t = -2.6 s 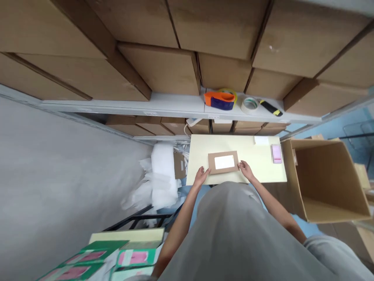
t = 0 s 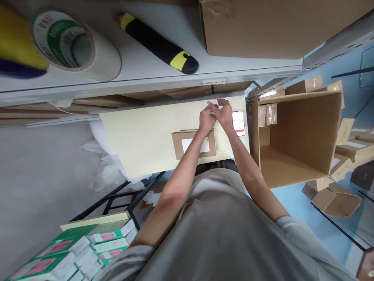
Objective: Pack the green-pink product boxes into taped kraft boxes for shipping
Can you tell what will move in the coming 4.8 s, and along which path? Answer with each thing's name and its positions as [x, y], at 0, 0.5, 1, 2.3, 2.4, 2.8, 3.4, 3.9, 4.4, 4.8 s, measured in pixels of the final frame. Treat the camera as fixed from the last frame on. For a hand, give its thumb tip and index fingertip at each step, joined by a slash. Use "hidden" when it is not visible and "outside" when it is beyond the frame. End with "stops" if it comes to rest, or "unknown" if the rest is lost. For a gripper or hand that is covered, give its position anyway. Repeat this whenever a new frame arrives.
white adhesive label: [216, 105] [235, 103] [234, 103] [205, 157] [200, 160] [174, 162] [174, 162] [196, 149] [204, 148] [199, 151]
left hand: [217, 112]/[218, 108] [224, 113]/[225, 101] [225, 109]/[225, 101] [206, 163]/[200, 163] [199, 162]/[193, 165] [163, 170]/[170, 167] [165, 166]/[171, 154] [189, 153]/[184, 139] [197, 151]/[192, 142] [192, 152]/[186, 142]
right hand: [212, 100]/[216, 101] [241, 98]/[240, 102] unknown

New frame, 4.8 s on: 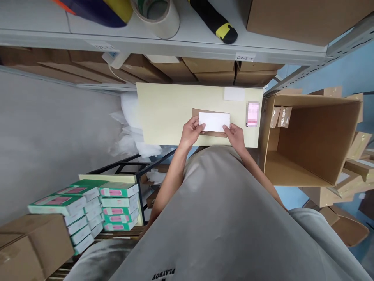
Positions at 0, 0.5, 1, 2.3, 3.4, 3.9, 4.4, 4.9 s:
white adhesive label: [214, 122] [213, 123] [211, 126] [199, 139] [112, 155] [99, 166] [83, 164] [179, 133]
label backing paper: hidden hidden hidden hidden [117, 152] [122, 141] hidden hidden
left hand: [208, 123]/[203, 116] [214, 136]/[213, 124] [204, 140]/[210, 127] [194, 142]/[199, 140] [93, 161]/[115, 159] [80, 183]/[99, 175] [80, 169]/[102, 166] [170, 150]/[178, 149]
right hand: [222, 125]/[224, 132] [213, 131]/[212, 133] [202, 137]/[204, 137] [199, 143]/[201, 145] [107, 154]/[130, 151] [121, 135]/[132, 135] [107, 129]/[122, 130] [181, 115]/[192, 121]

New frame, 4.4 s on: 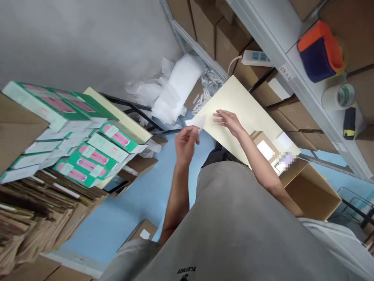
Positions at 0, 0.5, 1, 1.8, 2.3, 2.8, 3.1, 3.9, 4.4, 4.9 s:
white adhesive label: [195, 123] [267, 152] [269, 168] [277, 159] [281, 163] [262, 165] [263, 162] [265, 154] [263, 153] [262, 152]
left hand: [197, 128]/[198, 132] [255, 159]/[255, 160] [261, 168]/[262, 170] [271, 176]/[274, 174] [266, 177]/[263, 175] [259, 154]/[257, 151] [260, 153]/[254, 150] [258, 145]/[256, 145] [256, 143]/[254, 144] [255, 143]/[253, 144]
right hand: [217, 106]/[217, 111] [278, 143]/[268, 146] [276, 164]/[272, 161] [283, 171]/[274, 170] [279, 169]/[274, 170] [265, 178]/[259, 178] [267, 176]/[262, 176] [272, 158]/[271, 162] [269, 157]/[269, 160] [269, 156]/[268, 160]

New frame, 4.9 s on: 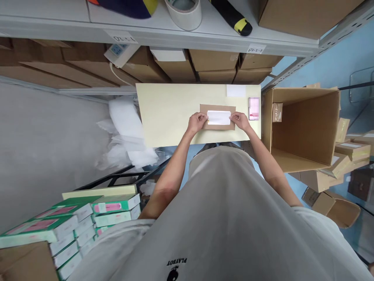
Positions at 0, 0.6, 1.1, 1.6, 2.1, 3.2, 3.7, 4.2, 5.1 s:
small taped kraft box: [217, 118] [217, 118] [217, 118] [217, 118] [217, 118] [217, 118] [218, 118] [222, 125] [303, 131]
left hand: [207, 117]/[207, 119] [208, 118]/[207, 118] [212, 119]/[207, 118] [214, 116]/[207, 118] [215, 114]/[214, 112] [212, 129]/[212, 117] [207, 131]/[197, 117] [207, 131]/[205, 124] [295, 129]/[295, 124]
right hand: [227, 117]/[231, 119] [230, 117]/[229, 119] [227, 118]/[229, 119] [224, 114]/[228, 119] [226, 116]/[224, 115] [223, 130]/[223, 119] [226, 129]/[235, 120] [232, 133]/[233, 132] [300, 141]/[293, 142]

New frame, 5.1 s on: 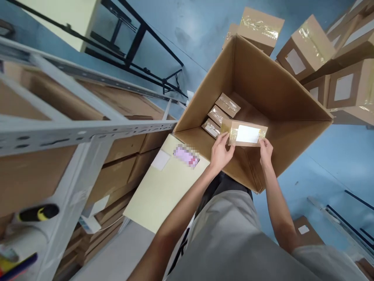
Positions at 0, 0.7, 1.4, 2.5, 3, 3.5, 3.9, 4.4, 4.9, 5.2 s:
small taped kraft box: [245, 133] [248, 98] [234, 94] hidden hidden hidden hidden hidden hidden hidden
left hand: [233, 143]/[231, 133] [240, 100]/[240, 90] [233, 138]/[235, 134] outside outside outside outside outside outside outside
right hand: [260, 138]/[258, 138] [251, 106]/[255, 107] [245, 119]/[246, 118] outside outside outside/[186, 275] outside/[181, 276] [188, 280]/[180, 274] [190, 279]/[183, 274] [189, 278]/[186, 271]

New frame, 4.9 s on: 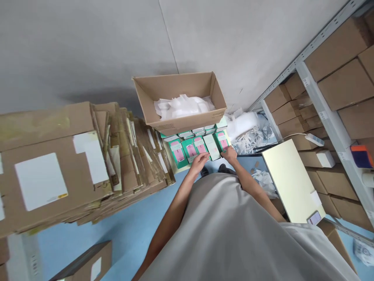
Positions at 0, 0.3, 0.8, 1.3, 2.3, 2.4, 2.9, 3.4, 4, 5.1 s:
green-pink product box: [223, 141] [231, 151] [266, 167] [296, 168] [305, 169] [304, 170] [302, 172] [304, 175] [312, 178] [312, 178]
left hand: [210, 155]/[210, 154] [221, 157]/[219, 157] [268, 151]/[263, 147] [299, 158]/[290, 157] [296, 159]/[292, 161] [295, 160]/[292, 162] [292, 162]/[289, 164] [294, 164]/[291, 169] [305, 186]/[298, 177] [312, 184]/[304, 173]
right hand: [223, 154]/[228, 149] [232, 161]/[237, 159] [266, 177]/[266, 177] [303, 178]/[303, 174] [324, 180]/[324, 175] [323, 181]/[322, 176] [322, 183]/[319, 179] [321, 184]/[320, 179] [335, 176]/[325, 174] [334, 174]/[324, 174]

